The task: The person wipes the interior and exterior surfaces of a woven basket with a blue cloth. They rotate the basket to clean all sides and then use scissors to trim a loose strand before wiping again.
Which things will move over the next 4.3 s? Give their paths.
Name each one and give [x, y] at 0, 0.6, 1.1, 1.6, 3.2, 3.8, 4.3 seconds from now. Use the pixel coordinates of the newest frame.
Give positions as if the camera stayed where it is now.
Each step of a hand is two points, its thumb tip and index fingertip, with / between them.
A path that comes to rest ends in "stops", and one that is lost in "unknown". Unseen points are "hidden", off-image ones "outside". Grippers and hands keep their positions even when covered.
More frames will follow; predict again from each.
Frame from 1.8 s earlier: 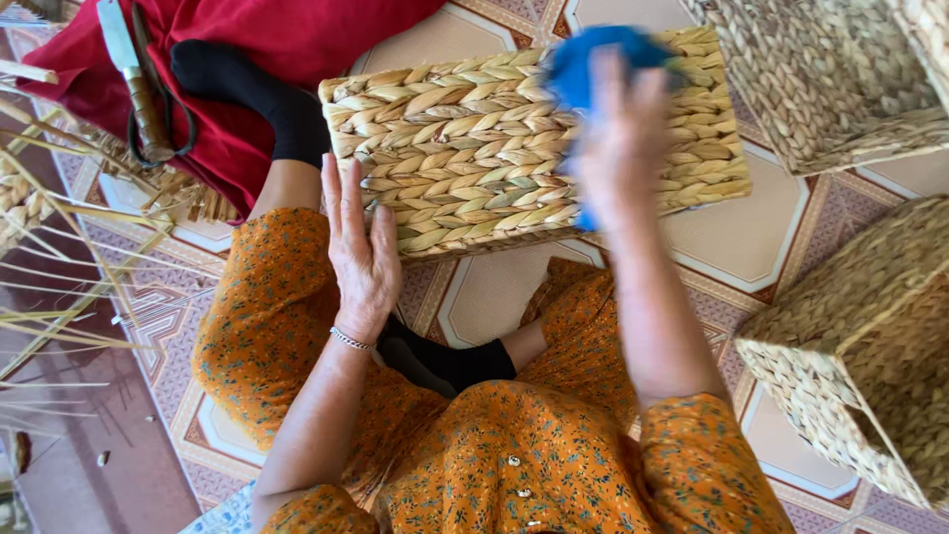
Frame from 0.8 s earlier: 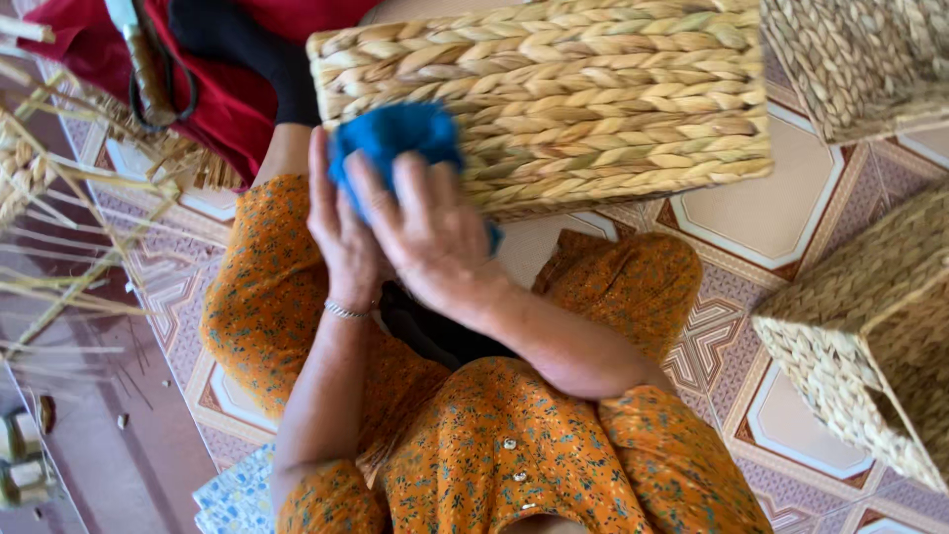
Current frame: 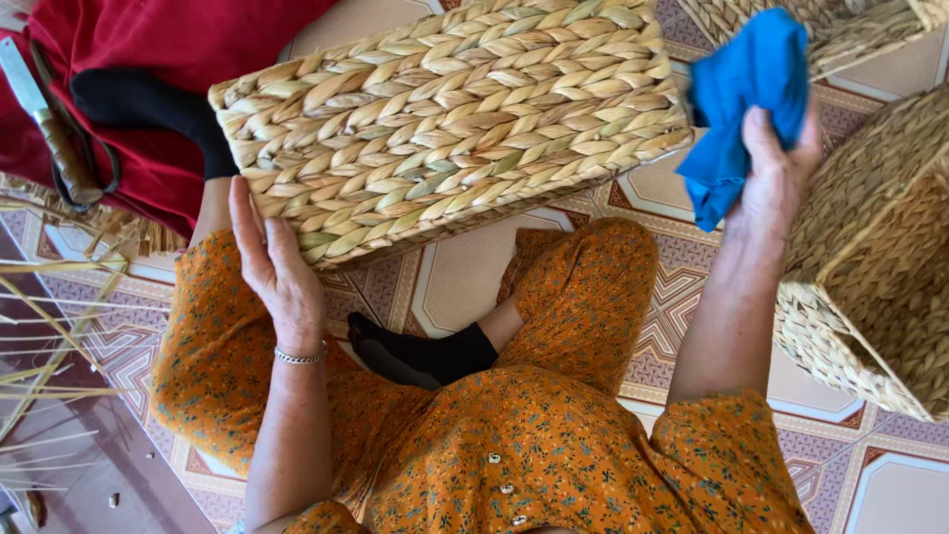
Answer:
rectangular woven basket: [452, 126] [458, 95] outside [425, 84] [425, 113] [434, 81] [391, 72]
blue cloth: [744, 107] [664, 152] [581, 50] [565, 108] [325, 17] [215, 72] outside
left hand: [273, 223]/[236, 183] [275, 226]/[229, 179] [295, 124]/[273, 86] [326, 147]/[116, 34] [292, 177]/[129, 76] [261, 169]/[163, 71] [225, 100]/outside
right hand: [740, 109]/[767, 72] [673, 109]/[688, 66] [605, 117]/[597, 32] [613, 126]/[595, 53] outside [281, 128]/[187, 83] outside

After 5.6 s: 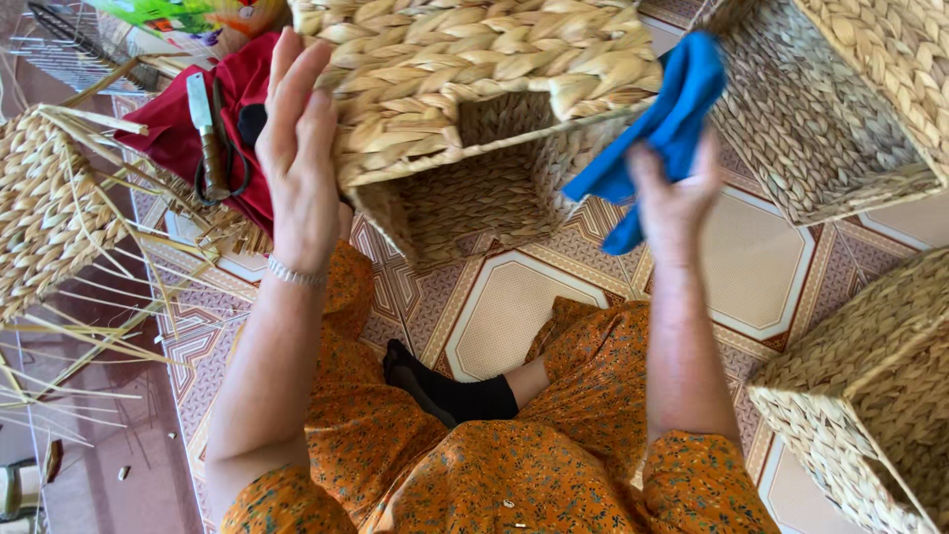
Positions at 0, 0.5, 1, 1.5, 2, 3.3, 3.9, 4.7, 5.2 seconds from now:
rectangular woven basket: [474, 119] [459, 143] [318, 147] [306, 157] [326, 160] [293, 158] [296, 158] [307, 142] [355, 165]
blue cloth: [660, 131] [568, 240] [474, 132] [504, 171] [168, 118] [406, 118] [501, 144] [252, 98] [577, 177]
left hand: [335, 106]/[329, 49] [379, 159]/[352, 105] [80, 231]/[78, 180] [145, 163]/[111, 67] [156, 162]/[167, 102] [180, 200]/[120, 77] [175, 177]/[122, 59] [240, 228]/[116, 73] [337, 158]/[260, 74]
right hand: [635, 143]/[666, 114] [565, 231]/[572, 213] [475, 181]/[484, 116] [504, 188]/[505, 160] [223, 175]/[195, 81] [423, 176]/[409, 132] [528, 124]/[527, 83] [283, 148]/[274, 60] [559, 172]/[572, 151]

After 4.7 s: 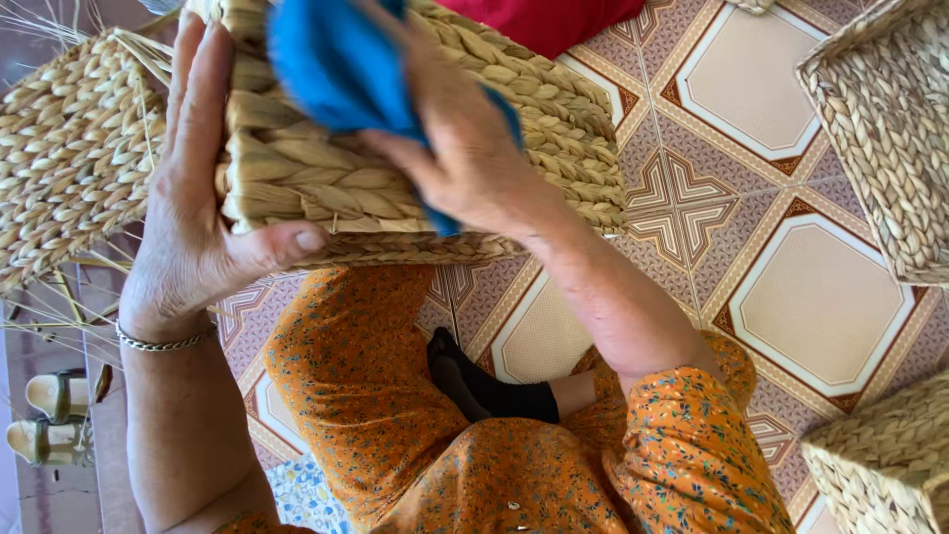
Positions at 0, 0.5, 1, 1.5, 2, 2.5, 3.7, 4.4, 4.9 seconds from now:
rectangular woven basket: [415, 141] [440, 149] [585, 167] [630, 172] [645, 168] [631, 162] [631, 173] [662, 158] [665, 158]
blue cloth: [356, 74] [666, 188] [681, 249] [605, 178] [570, 269] hidden [568, 274] [591, 262] [609, 253]
left hand: [332, 236]/[214, 31] [455, 173]/[380, 55] [549, 224]/[537, 115] [501, 260]/[498, 107] [495, 273]/[504, 122] [501, 283]/[519, 122] [500, 268]/[494, 116] [514, 265]/[522, 117] [525, 213]/[467, 96]
right hand: [379, 134]/[390, 32] [649, 179]/[666, 156] [711, 234]/[698, 218] [590, 196]/[606, 176] [508, 234]/[499, 213] [549, 209]/[554, 178] [511, 268]/[504, 242] [517, 201]/[520, 176] [614, 268]/[614, 251]

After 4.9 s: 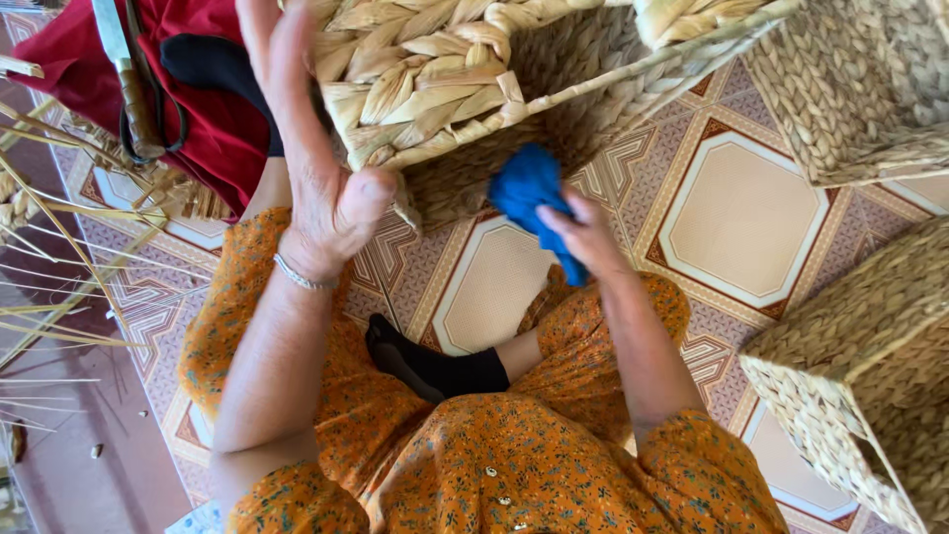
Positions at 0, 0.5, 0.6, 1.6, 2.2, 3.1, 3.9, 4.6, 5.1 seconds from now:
rectangular woven basket: [534, 89] [513, 89] [491, 105] [453, 175] [454, 173] [452, 170] [455, 172] [472, 157] [498, 128]
blue cloth: [534, 200] [622, 163] [585, 180] [514, 223] [609, 192] [588, 196] [604, 194] [604, 181] [467, 222]
left hand: [395, 175]/[296, 46] [415, 172]/[367, 94] [413, 152]/[411, 54] [333, 161]/[244, 114] [334, 161]/[246, 106] [330, 150]/[249, 102] [330, 150]/[251, 99] [330, 145]/[254, 94] [334, 130]/[258, 78]
right hand: [541, 215]/[539, 198] [631, 163]/[642, 132] [595, 179]/[598, 156] [432, 215]/[432, 188] [541, 156]/[567, 123] [512, 186]/[521, 164] [545, 163]/[545, 154] [566, 166]/[567, 132] [430, 244]/[414, 210]

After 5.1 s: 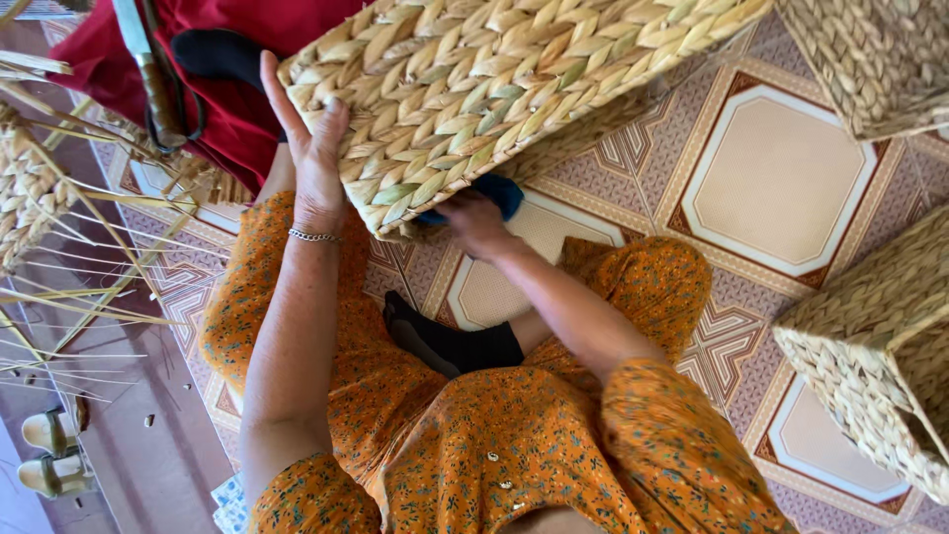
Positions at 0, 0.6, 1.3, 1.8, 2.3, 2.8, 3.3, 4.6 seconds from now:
rectangular woven basket: [504, 96] [491, 80] [518, 52] [523, 17] outside [543, 7] [567, 30] outside
blue cloth: [482, 199] [726, 2] [556, 49] [452, 94] [364, 22] outside outside outside
left hand: [339, 108]/[265, 61] [385, 139]/[305, 84] [372, 139]/[313, 97] [386, 136]/[345, 97] [383, 132]/[362, 101] [402, 147]/[397, 140] [423, 140]/[415, 104] outside
right hand: [446, 223]/[428, 189] [717, 15]/outside [554, 99]/[566, 51] [438, 171]/[418, 113] [374, 45]/outside outside outside [790, 55]/outside

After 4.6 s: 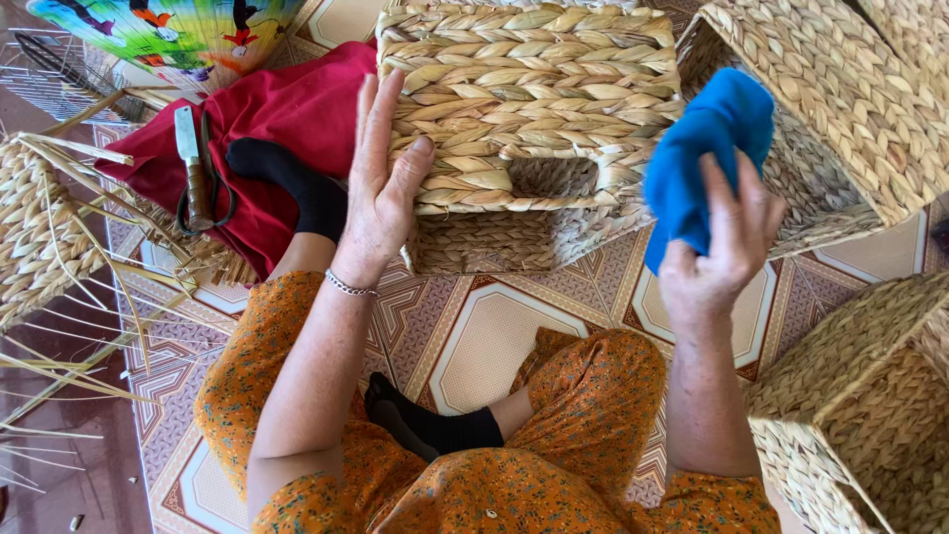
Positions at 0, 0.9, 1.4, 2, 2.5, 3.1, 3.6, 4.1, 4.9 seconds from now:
rectangular woven basket: [531, 133] [522, 128] [529, 128] [522, 129] [530, 183] [520, 196] [500, 207] [533, 216] [530, 256]
blue cloth: [706, 156] [701, 153] [456, 143] [681, 158] [591, 257] [596, 253] [609, 235] [643, 258] [660, 322]
left hand: [421, 146]/[387, 76] [403, 107]/[397, 42] [413, 123]/[410, 75] [397, 105]/[403, 53] [379, 120]/[390, 118] [417, 244]/[392, 197] [425, 239]/[420, 257] [219, 200]/[192, 161] [233, 222]/[205, 232]
right hand: [688, 201]/[711, 164] [684, 165]/[712, 134] [454, 200]/[422, 170] [659, 192]/[689, 171] [576, 247]/[578, 244] [584, 248]/[588, 240] [601, 239]/[617, 224] [637, 263]/[656, 257] [646, 325]/[679, 330]

